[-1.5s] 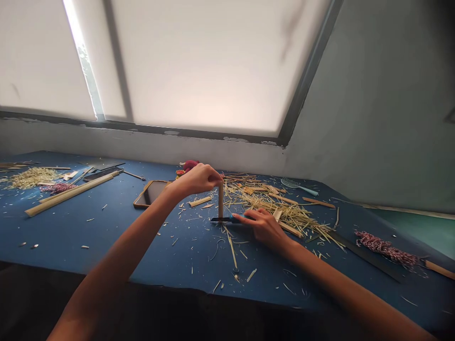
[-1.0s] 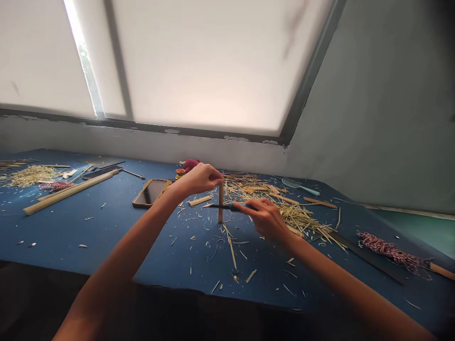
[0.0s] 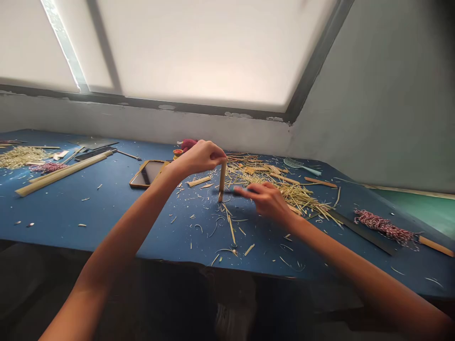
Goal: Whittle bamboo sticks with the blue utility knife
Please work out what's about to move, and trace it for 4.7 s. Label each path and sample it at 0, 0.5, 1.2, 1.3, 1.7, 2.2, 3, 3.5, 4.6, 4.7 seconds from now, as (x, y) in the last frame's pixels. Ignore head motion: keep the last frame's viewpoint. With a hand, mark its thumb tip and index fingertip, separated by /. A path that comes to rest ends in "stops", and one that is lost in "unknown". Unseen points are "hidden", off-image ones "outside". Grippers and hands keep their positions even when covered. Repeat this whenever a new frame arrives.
blue utility knife: (236, 192) (238, 199) (240, 194) (251, 184) (261, 169) (254, 178) (271, 167) (261, 170) (332, 156) (348, 162)
short bamboo stick: (222, 181) (223, 182) (225, 175) (231, 171) (245, 168) (237, 174) (237, 168) (238, 172) (222, 206) (190, 185)
left hand: (225, 161)/(226, 165) (223, 161)/(229, 163) (229, 163)/(230, 164) (233, 165)/(235, 164) (241, 180)/(238, 173) (235, 179)/(234, 189) (237, 176)/(236, 185) (238, 175)/(235, 185) (212, 202)/(207, 209) (194, 200)/(188, 206)
right hand: (257, 193)/(235, 188) (257, 202)/(236, 196) (255, 198)/(239, 189) (257, 190)/(245, 177) (262, 177)/(260, 164) (248, 185)/(255, 178) (274, 173)/(275, 173) (257, 175)/(265, 173) (318, 149)/(320, 161) (347, 159)/(349, 173)

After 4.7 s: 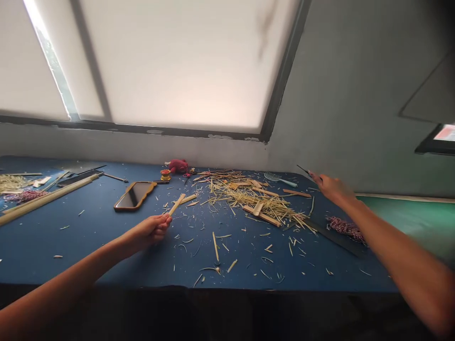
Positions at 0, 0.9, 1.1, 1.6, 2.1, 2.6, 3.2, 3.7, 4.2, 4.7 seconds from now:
blue utility knife: (311, 175) (238, 191) (267, 172) (251, 184) (236, 189) (225, 201) (277, 168) (229, 190) (250, 180) (253, 174)
short bamboo stick: (175, 207) (221, 192) (234, 205) (214, 194) (215, 199) (211, 196) (195, 209) (213, 189) (211, 190) (209, 188)
left hand: (179, 220)/(173, 227) (223, 197)/(221, 207) (228, 214)/(223, 228) (212, 202)/(212, 213) (209, 206)/(209, 218) (206, 205)/(207, 217) (190, 209)/(187, 221) (212, 194)/(214, 204) (206, 198)/(207, 208) (207, 196)/(207, 208)
right hand: (309, 173)/(315, 185) (236, 195)/(244, 192) (267, 175)/(278, 183) (249, 191)/(257, 189) (233, 193)/(242, 192) (224, 205)/(232, 204) (268, 166)/(279, 173) (227, 197)/(235, 193) (248, 183)/(253, 186) (252, 177)/(256, 184)

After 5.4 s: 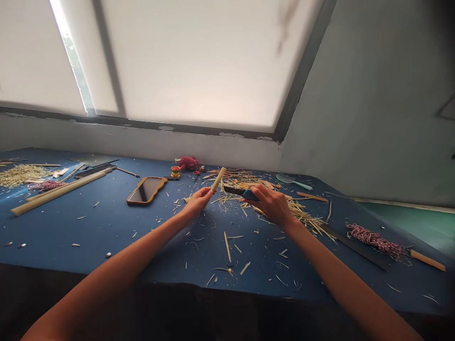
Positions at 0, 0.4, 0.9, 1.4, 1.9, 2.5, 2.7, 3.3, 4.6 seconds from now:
blue utility knife: (247, 194) (242, 199) (248, 195) (254, 193) (260, 190) (268, 183) (259, 195) (240, 204) (243, 188)
short bamboo stick: (217, 181) (215, 199) (230, 209) (240, 207) (226, 214) (235, 190) (229, 194) (227, 193) (225, 196)
left hand: (214, 190)/(217, 192) (215, 185)/(219, 184) (201, 179)/(207, 177) (238, 210)/(238, 208) (241, 211)/(239, 205) (239, 173)/(240, 175) (238, 176)/(241, 172) (232, 163)/(233, 173) (236, 174)/(234, 178)
right hand: (245, 202)/(249, 193) (243, 206)/(242, 198) (247, 201)/(245, 195) (254, 196)/(251, 194) (260, 193)/(256, 193) (270, 189)/(266, 186) (260, 193)/(259, 194) (241, 209)/(246, 208) (244, 190)/(251, 192)

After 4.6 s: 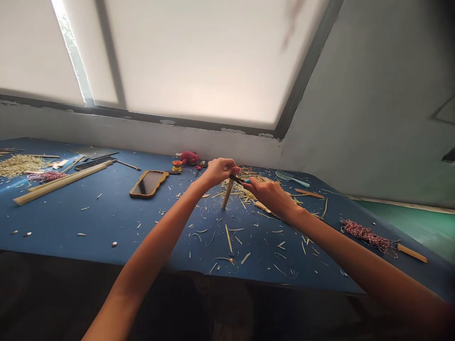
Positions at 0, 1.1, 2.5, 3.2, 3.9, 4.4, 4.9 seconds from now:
blue utility knife: (245, 183) (237, 199) (236, 206) (238, 194) (238, 196) (240, 190) (242, 192)
right hand: (246, 184)/(253, 187) (238, 197)/(246, 198) (238, 202)/(247, 202) (239, 196)/(248, 195) (238, 199)/(246, 200) (241, 194)/(248, 193) (244, 191)/(250, 191)

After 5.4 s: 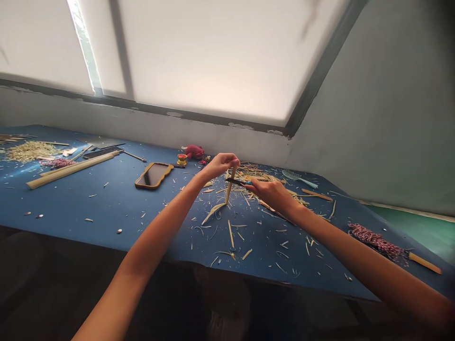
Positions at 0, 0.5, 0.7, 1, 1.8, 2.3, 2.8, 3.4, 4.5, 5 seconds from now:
blue utility knife: (246, 185) (243, 190) (240, 199) (240, 203) (241, 203) (241, 202) (242, 202) (244, 186) (226, 218) (278, 195)
short bamboo stick: (230, 185) (231, 185) (232, 184) (232, 183) (231, 183) (230, 182) (231, 181) (231, 184) hidden (218, 161)
right hand: (248, 189)/(254, 189) (245, 194)/(251, 193) (242, 200)/(250, 200) (240, 202)/(249, 203) (242, 203)/(251, 204) (242, 202)/(250, 203) (243, 203)/(251, 203) (244, 191)/(251, 191) (237, 225)/(226, 214) (286, 200)/(269, 197)

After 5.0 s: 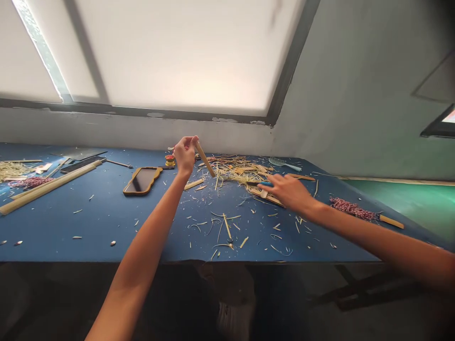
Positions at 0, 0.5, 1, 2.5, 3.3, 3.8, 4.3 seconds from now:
blue utility knife: (265, 184) (240, 227) (249, 223) (252, 191) (245, 210) (248, 199) (245, 213)
short bamboo stick: (205, 159) (204, 162) (206, 165) (229, 192) (229, 188) (229, 188) (214, 163)
left hand: (197, 137)/(200, 141) (195, 138)/(198, 142) (199, 141)/(201, 146) (240, 167)/(238, 175) (239, 166)/(239, 172) (235, 163)/(235, 170) (202, 138)/(206, 143)
right hand: (273, 187)/(257, 186) (263, 222)/(242, 229) (273, 214)/(251, 216) (262, 199)/(256, 195) (257, 212)/(251, 209) (256, 208)/(252, 207) (255, 217)/(251, 216)

